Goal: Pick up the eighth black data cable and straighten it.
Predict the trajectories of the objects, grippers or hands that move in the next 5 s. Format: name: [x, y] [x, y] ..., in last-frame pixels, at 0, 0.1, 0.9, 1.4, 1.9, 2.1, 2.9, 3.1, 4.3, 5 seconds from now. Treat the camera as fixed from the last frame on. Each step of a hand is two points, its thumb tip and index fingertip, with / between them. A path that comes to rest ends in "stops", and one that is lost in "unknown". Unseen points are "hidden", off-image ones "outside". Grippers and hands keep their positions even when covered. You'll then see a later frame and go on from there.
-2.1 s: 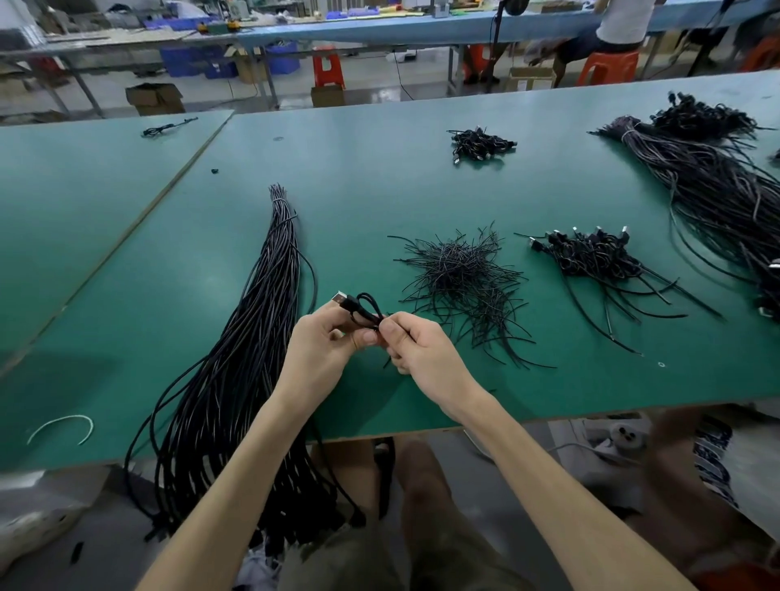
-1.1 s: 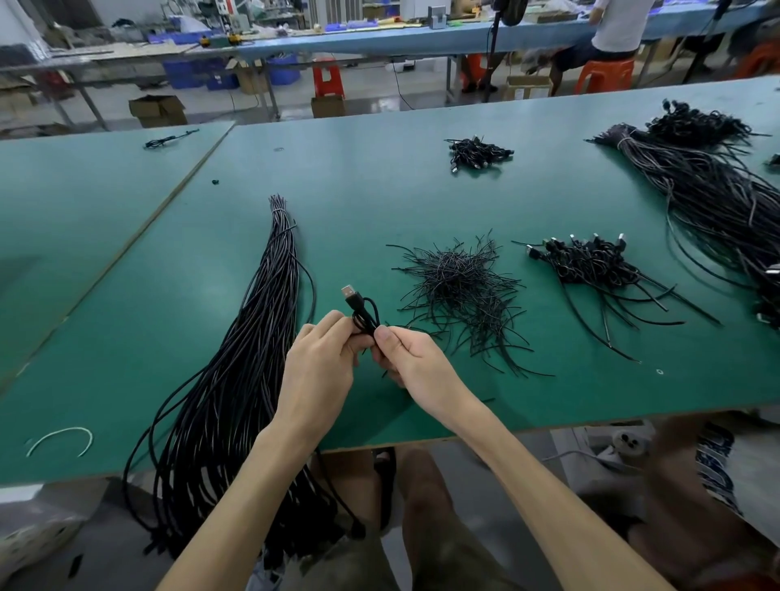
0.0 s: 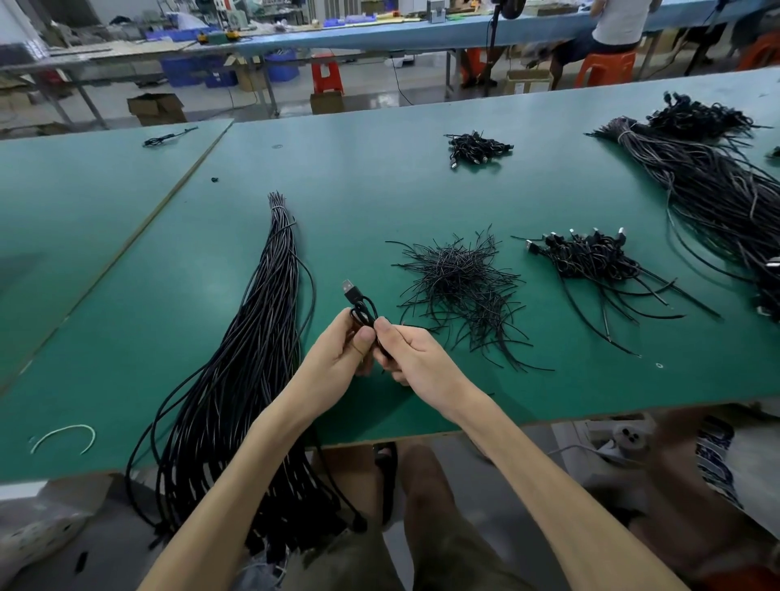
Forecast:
thin black twist tie: hidden hidden hidden hidden [367, 334] [364, 339] [372, 328] [372, 331] [372, 333] [381, 325]
left hand: [375, 327]/[375, 338] [374, 325]/[373, 336] [378, 332]/[375, 352] [374, 331]/[376, 357] [364, 331]/[369, 358] [363, 334]/[365, 359] [375, 335]/[370, 326] [370, 332]/[365, 325] [374, 335]/[364, 348] [379, 330]/[379, 334]
right hand: [376, 319]/[381, 362] [378, 318]/[381, 360] [380, 318]/[385, 357] [380, 313]/[387, 361] [375, 321]/[370, 355] [372, 324]/[370, 357] [391, 309]/[395, 352] [390, 311]/[397, 352] [376, 317]/[384, 353] [384, 320]/[397, 333]

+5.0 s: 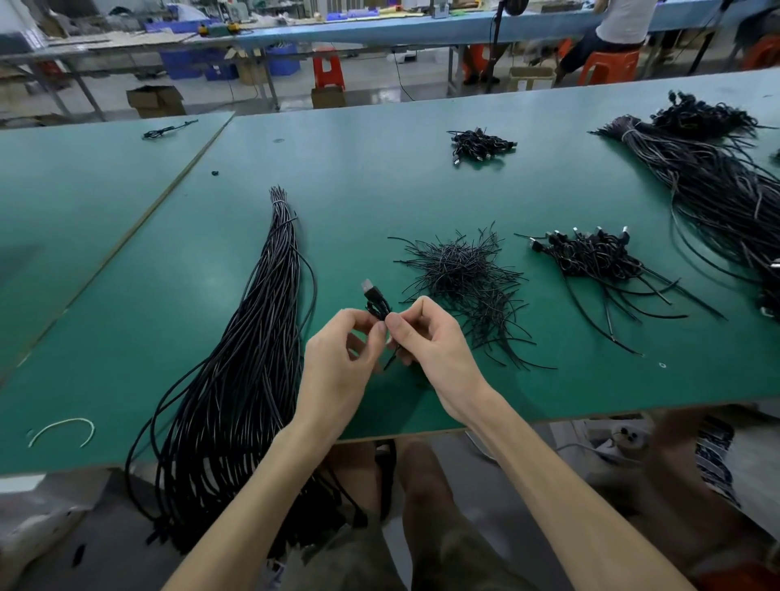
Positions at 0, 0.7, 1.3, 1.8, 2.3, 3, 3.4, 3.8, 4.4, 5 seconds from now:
coiled black USB cable: [381, 311] [388, 309] [387, 313] [399, 309] [396, 313] [385, 338] [388, 330] [393, 320] [397, 316] [392, 332]
left hand: [382, 326]/[381, 330] [383, 319]/[380, 336] [375, 327]/[379, 340] [385, 329]/[391, 339] [380, 323]/[380, 333] [370, 335]/[368, 343] [378, 332]/[377, 338] [372, 313]/[371, 323] [380, 327]/[381, 343] [370, 326]/[376, 339]
right hand: [387, 317]/[399, 330] [396, 326]/[405, 324] [388, 331]/[387, 329] [392, 329]/[395, 319] [386, 328]/[387, 309] [382, 322]/[382, 327] [387, 335]/[394, 323] [408, 300]/[392, 339] [387, 319]/[386, 317] [400, 339]/[381, 321]

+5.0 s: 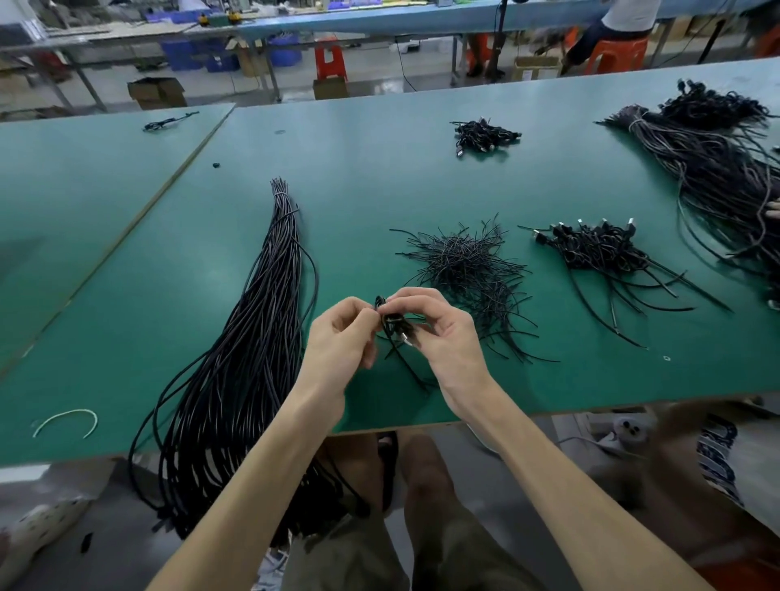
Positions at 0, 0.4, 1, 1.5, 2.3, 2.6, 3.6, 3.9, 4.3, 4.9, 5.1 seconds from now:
coiled black USB cable: [394, 324] [383, 318] [394, 311] [395, 317] [391, 313] [399, 317] [385, 309] [392, 301] [408, 316] [384, 298] [380, 298]
thin black twist tie: [380, 314] [378, 311] [388, 321] [387, 316] [385, 314] [384, 315] [387, 300] [388, 301] [398, 311] [385, 307] [380, 306]
left hand: [372, 318]/[377, 332] [366, 312]/[366, 318] [378, 321]/[380, 331] [380, 321]/[380, 323] [376, 311]/[378, 334] [376, 309]/[365, 334] [376, 293]/[369, 304] [380, 295]/[372, 312] [391, 311]/[386, 335] [380, 307]/[378, 327] [377, 305]/[378, 319]
right hand: [402, 331]/[383, 313] [383, 312]/[382, 311] [389, 327]/[395, 310] [408, 295]/[395, 304] [383, 324]/[382, 304] [376, 333]/[388, 317] [386, 306]/[389, 312] [376, 323]/[385, 308] [386, 324]/[395, 308] [395, 302]/[396, 275] [381, 318]/[388, 286]

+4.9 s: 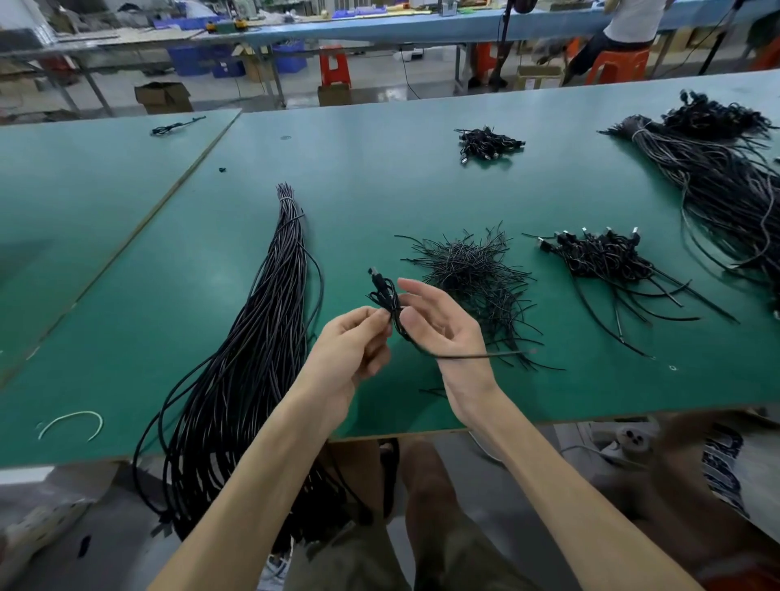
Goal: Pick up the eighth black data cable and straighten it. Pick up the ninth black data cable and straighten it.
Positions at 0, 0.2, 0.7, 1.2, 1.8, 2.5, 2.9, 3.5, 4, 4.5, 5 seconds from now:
coiled black USB cable: [390, 305] [386, 304] [395, 308] [381, 316] [379, 316] [379, 325] [391, 339] [561, 282] [585, 290] stops
left hand: [386, 313]/[384, 333] [383, 311]/[384, 325] [375, 305]/[390, 330] [380, 321]/[386, 315] [388, 321]/[395, 317] [376, 329]/[380, 327] [401, 339]/[393, 331] [571, 269]/[553, 279] [566, 292]/[568, 275] [371, 270]/[391, 261] [330, 277]/[310, 284]
right hand: [402, 309]/[402, 282] [388, 324]/[394, 293] [400, 319]/[398, 313] [391, 324]/[384, 320] [384, 337]/[387, 332] [392, 329]/[388, 318] [409, 308]/[405, 315] [404, 323]/[400, 321] [392, 332]/[387, 331] [397, 328]/[388, 327] [398, 328]/[389, 328]

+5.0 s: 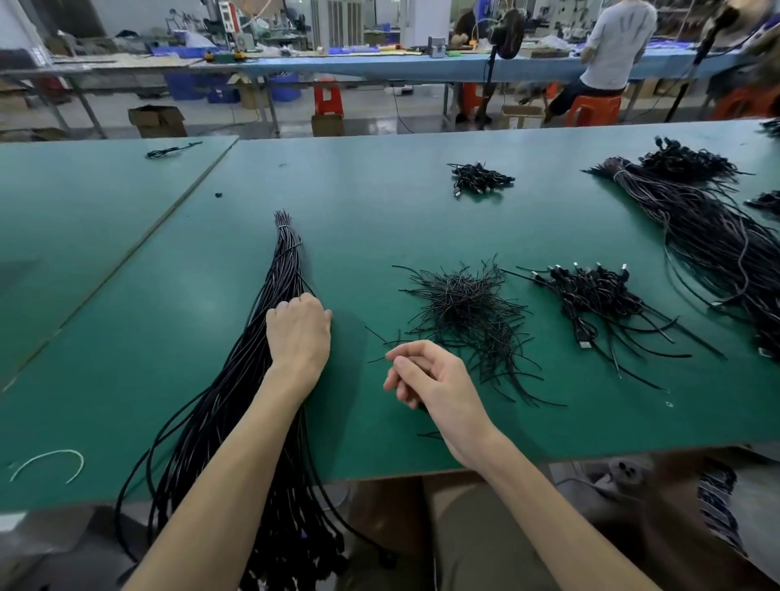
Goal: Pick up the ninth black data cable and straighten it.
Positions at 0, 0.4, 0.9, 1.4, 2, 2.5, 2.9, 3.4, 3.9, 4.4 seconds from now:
long black USB cable: hidden [327, 314] [388, 355] [370, 369] [354, 379] [352, 322] [336, 316] [374, 338] [371, 298] [352, 351]
left hand: [328, 307]/[308, 313] [333, 305]/[328, 322] [386, 360]/[382, 362] [391, 333]/[366, 368] [306, 332]/[268, 355] [305, 335]/[267, 356] [319, 328]/[284, 363] [337, 390]/[334, 429] [328, 269]/[355, 289] [310, 296]/[318, 276]
right hand: [399, 361]/[391, 361] [399, 361]/[391, 360] [395, 350]/[384, 348] [415, 345]/[410, 356] [417, 311]/[412, 324] [420, 220]/[407, 222] [389, 262]/[392, 259] [448, 266]/[451, 246] [376, 313]/[369, 288] [370, 324]/[388, 303]

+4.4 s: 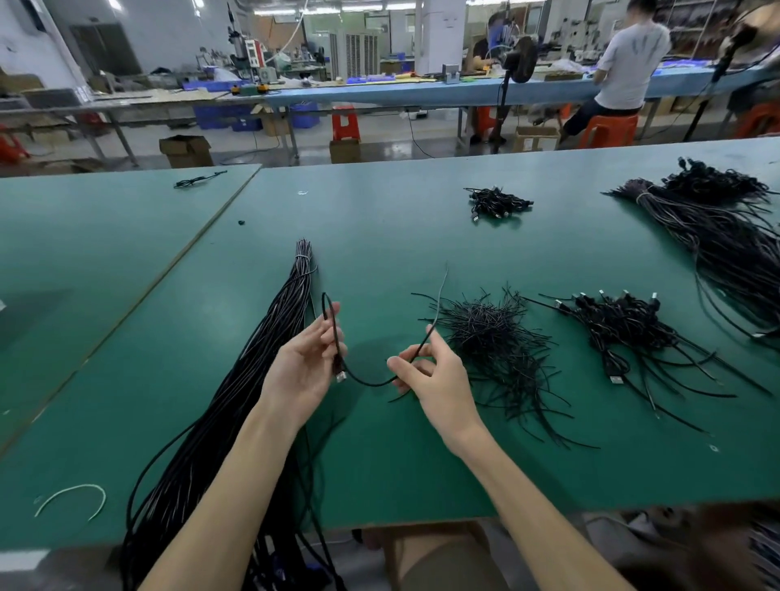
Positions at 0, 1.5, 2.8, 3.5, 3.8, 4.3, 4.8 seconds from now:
long black USB cable: [372, 384] [348, 398] [372, 417] [376, 360] [377, 359] [378, 367] [401, 359]
left hand: [330, 328]/[338, 307] [329, 323]/[345, 300] [319, 315]/[326, 300] [292, 310]/[304, 303] [293, 310]/[322, 297] [298, 309]/[311, 319] [385, 354]/[408, 381]
right hand: [390, 356]/[409, 335] [398, 357]/[404, 339] [340, 414]/[344, 389] [389, 362]/[382, 377] [390, 360]/[382, 376] [385, 366]/[381, 384] [412, 357]/[404, 351]

